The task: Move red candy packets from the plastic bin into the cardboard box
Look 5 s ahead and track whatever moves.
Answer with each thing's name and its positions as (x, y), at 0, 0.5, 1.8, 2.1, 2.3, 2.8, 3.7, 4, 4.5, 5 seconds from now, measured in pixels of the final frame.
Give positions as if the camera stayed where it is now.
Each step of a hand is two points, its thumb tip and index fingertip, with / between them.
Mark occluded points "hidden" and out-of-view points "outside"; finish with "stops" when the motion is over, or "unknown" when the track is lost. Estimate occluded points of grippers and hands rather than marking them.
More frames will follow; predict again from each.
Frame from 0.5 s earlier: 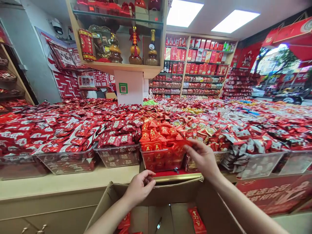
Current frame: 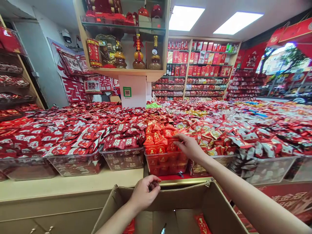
red candy packet with gold lettering: hidden hidden hidden hidden (169, 203) (166, 183) (191, 140) (185, 141) (181, 139) (178, 143)
right hand: (175, 142)/(171, 140) (178, 142)/(176, 139) outside unknown

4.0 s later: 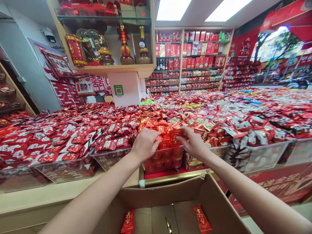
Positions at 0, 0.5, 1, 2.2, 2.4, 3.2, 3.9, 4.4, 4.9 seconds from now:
red candy packet with gold lettering: (176, 136) (173, 135) (169, 139) hidden hidden hidden hidden hidden hidden
red candy packet with gold lettering: hidden hidden hidden hidden hidden (165, 190) (165, 200) (166, 208) (167, 210)
right hand: (178, 137)/(178, 134) (176, 136)/(175, 131) (175, 141)/(174, 140) unknown

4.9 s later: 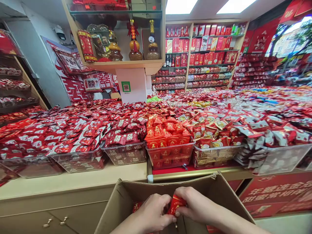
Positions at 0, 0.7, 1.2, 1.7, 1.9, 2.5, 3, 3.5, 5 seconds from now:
red candy packet with gold lettering: (176, 205) (177, 205) (176, 207) (177, 209) (178, 209) (205, 141) (196, 122) (182, 131) hidden
left hand: (175, 222)/(172, 215) (174, 220)/(171, 215) (174, 224)/(172, 217) (177, 228)/(172, 220) (177, 228)/(173, 219) (176, 147)/(178, 142) (178, 138)/(175, 139) (177, 138)/(174, 139) outside
right hand: (180, 213)/(179, 209) (180, 216)/(179, 211) (180, 218)/(180, 212) (182, 220)/(181, 213) (182, 220)/(181, 214) (203, 146)/(203, 142) (197, 132)/(193, 126) (192, 134)/(186, 137) outside/(191, 232)

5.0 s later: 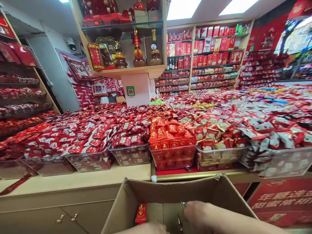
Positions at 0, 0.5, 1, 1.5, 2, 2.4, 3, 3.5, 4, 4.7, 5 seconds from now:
red candy packet with gold lettering: hidden hidden hidden (173, 192) (165, 186) (166, 191) (168, 187) (177, 200) (173, 194) (167, 197) (160, 181)
red candy packet with gold lettering: hidden hidden hidden (158, 207) (159, 203) (160, 195) (161, 191) (163, 197) (161, 194) (155, 198) (151, 185)
left hand: outside outside outside/(180, 227) (170, 188)/(171, 194) (171, 188)/(166, 182) (172, 199)/(167, 175) (173, 194)/(169, 175) (178, 199)/(179, 190) (173, 200)/(169, 171) (170, 202)/(162, 171) (163, 182)/(155, 162)
right hand: outside (203, 219)/(198, 214) unknown

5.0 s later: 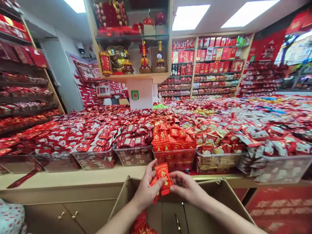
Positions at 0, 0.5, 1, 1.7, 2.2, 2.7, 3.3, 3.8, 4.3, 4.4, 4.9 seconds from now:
red candy packet with gold lettering: (164, 178) (167, 186) (167, 185) (167, 191) (167, 188) (170, 187) (169, 183) (182, 138) (173, 134) (173, 135) hidden
red candy packet with gold lettering: (154, 182) (157, 190) (157, 187) (157, 191) (158, 191) (158, 187) (160, 189) (164, 173) stops
red candy packet with gold lettering: hidden hidden hidden hidden hidden (156, 205) (160, 204) (156, 191) stops
left hand: (165, 180)/(158, 162) (167, 184)/(160, 164) (168, 186)/(161, 167) (169, 193)/(164, 171) (171, 194)/(166, 172) (169, 190)/(165, 172) (172, 188)/(166, 170) (164, 177)/(162, 166) (165, 179)/(163, 168) stops
right hand: (168, 191)/(167, 182) (170, 189)/(167, 190) (169, 195)/(167, 185) (167, 203)/(165, 190) (169, 200)/(166, 187) (170, 197)/(167, 185) (171, 191)/(170, 180) (179, 144)/(178, 145) (175, 136)/(176, 139) (176, 136)/(176, 139) (174, 163)/(173, 160)

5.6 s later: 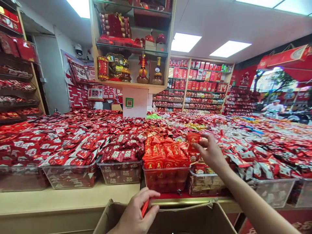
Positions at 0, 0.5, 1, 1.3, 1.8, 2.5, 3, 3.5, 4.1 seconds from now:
red candy packet with gold lettering: (194, 142) (181, 143) (182, 152) hidden hidden hidden hidden hidden hidden
red candy packet with gold lettering: (145, 207) (153, 197) (162, 187) (167, 181) (163, 192) (161, 190) (161, 191) (174, 146) (166, 136)
left hand: (158, 201)/(160, 196) (172, 153)/(174, 151) (172, 149)/(173, 148) (164, 159)/(165, 156) (159, 185)/(161, 188) (166, 201)/(163, 189) (163, 199)/(159, 185) (162, 204)/(161, 195) (160, 210)/(161, 201)
right hand: (193, 145)/(197, 137) (183, 146)/(184, 138) (183, 149)/(182, 151) (173, 180)/(168, 173) (165, 201)/(170, 197) (163, 197)/(164, 197) (164, 197)/(167, 196) (174, 154)/(179, 155) (164, 134)/(167, 138)

